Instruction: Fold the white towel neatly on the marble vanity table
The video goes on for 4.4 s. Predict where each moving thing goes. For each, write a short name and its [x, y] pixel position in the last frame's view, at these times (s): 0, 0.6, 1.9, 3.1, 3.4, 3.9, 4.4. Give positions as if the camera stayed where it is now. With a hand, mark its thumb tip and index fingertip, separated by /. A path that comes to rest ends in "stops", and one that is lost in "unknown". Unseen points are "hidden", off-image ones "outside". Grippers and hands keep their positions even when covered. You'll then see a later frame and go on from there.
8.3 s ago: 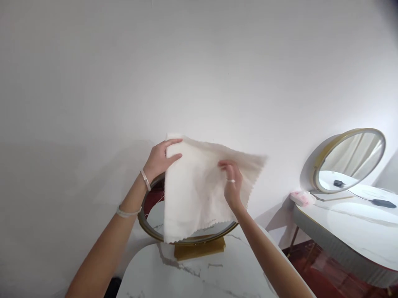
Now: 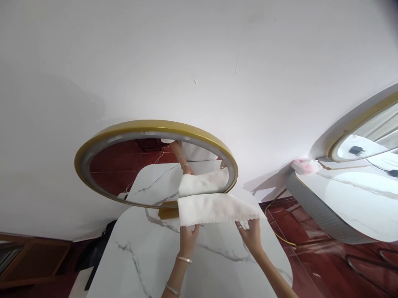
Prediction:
white towel with zigzag edges: [216, 209] [223, 224] [206, 266] outside outside [241, 251] [235, 238]
left hand: [197, 220]/[193, 211] [187, 232]/[185, 239] [167, 274]/[168, 276] outside [190, 260]/[197, 261] [204, 221]/[206, 213] [224, 211]/[214, 198]
right hand: [238, 218]/[247, 208] [258, 227]/[255, 223] [240, 266]/[242, 270] outside [276, 251]/[280, 249] [251, 199]/[251, 199] [232, 206]/[233, 196]

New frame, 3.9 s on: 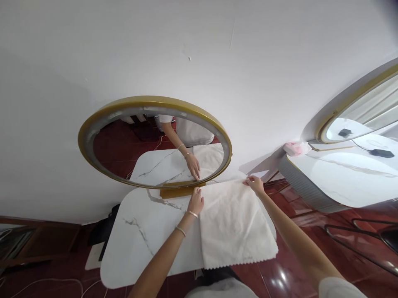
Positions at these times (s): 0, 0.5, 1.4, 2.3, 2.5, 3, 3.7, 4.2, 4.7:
white towel with zigzag edges: [235, 222] [230, 213] [229, 211] [231, 213] [235, 196] [231, 216] [224, 223] [181, 222] [194, 219]
left hand: [202, 199]/[204, 193] [220, 191]/[211, 180] [229, 195]/[229, 184] [223, 232]/[223, 221] [228, 208]/[226, 199] [224, 234]/[222, 219] [209, 207]/[201, 195] [170, 216]/[164, 206] [188, 219]/[187, 206]
right hand: [245, 179]/[245, 179] [228, 187]/[228, 178] [238, 203]/[239, 190] [241, 217]/[247, 203] [242, 197]/[247, 185] [239, 221]/[245, 206] [231, 215]/[235, 200] [191, 225]/[194, 214] [202, 225]/[201, 214]

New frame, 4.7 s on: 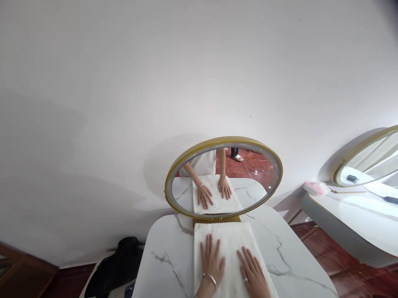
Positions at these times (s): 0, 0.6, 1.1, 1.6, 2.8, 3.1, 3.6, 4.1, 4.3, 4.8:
white towel with zigzag edges: [229, 260] [186, 271] [207, 283] [187, 285] [180, 257] [177, 260] [174, 260] [169, 273] [172, 295] [216, 279]
left hand: [220, 259]/[219, 241] [175, 277]/[177, 258] [204, 295]/[200, 266] [178, 255]/[177, 240] [180, 228]/[180, 216] [169, 234]/[168, 223] [160, 270]/[161, 251] [149, 296]/[147, 274] outside/[150, 297] [200, 290]/[198, 266]
right hand: [240, 269]/[238, 253] [184, 284]/[191, 256] [218, 268]/[220, 251] [186, 250]/[188, 233] [184, 222]/[185, 215] [183, 247]/[180, 237] [172, 281]/[174, 255] outside/[162, 279] outside outside/[210, 283]

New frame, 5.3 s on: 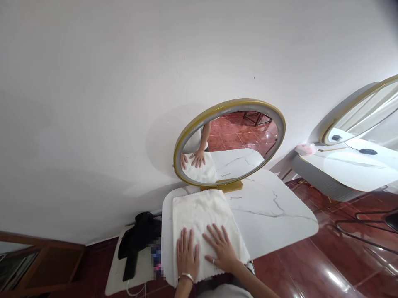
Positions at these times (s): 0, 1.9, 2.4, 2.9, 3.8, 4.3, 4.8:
white towel with zigzag edges: [207, 232] [284, 183] [254, 129] [259, 138] [238, 134] [251, 141] [231, 138]
left hand: [194, 244]/[192, 230] [288, 175]/[301, 163] [233, 95]/[229, 91] [276, 119]/[275, 122] [213, 106]/[209, 101] [281, 118]/[276, 116] [209, 118]/[201, 105]
right hand: [206, 258]/[203, 234] [274, 201]/[282, 185] [262, 97]/[254, 97] [280, 133]/[279, 126] [242, 108]/[239, 97] [278, 130]/[275, 124] [229, 115]/[222, 104]

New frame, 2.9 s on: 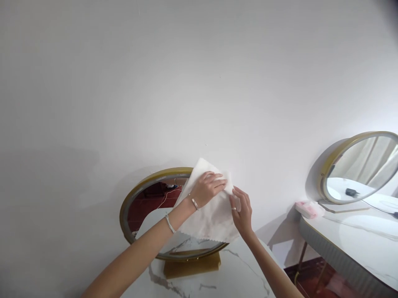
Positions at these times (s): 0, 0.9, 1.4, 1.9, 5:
white towel with zigzag edges: [208, 203] [175, 202] [204, 206] [173, 204] [220, 251]
left hand: [221, 185]/[225, 186] [149, 177]/[154, 170] [227, 183]/[226, 180] [154, 184]/[151, 172] [201, 245]/[192, 234]
right hand: [233, 199]/[231, 191] [178, 177]/[177, 167] [233, 194]/[234, 185] [173, 181]/[165, 172] [237, 247]/[240, 242]

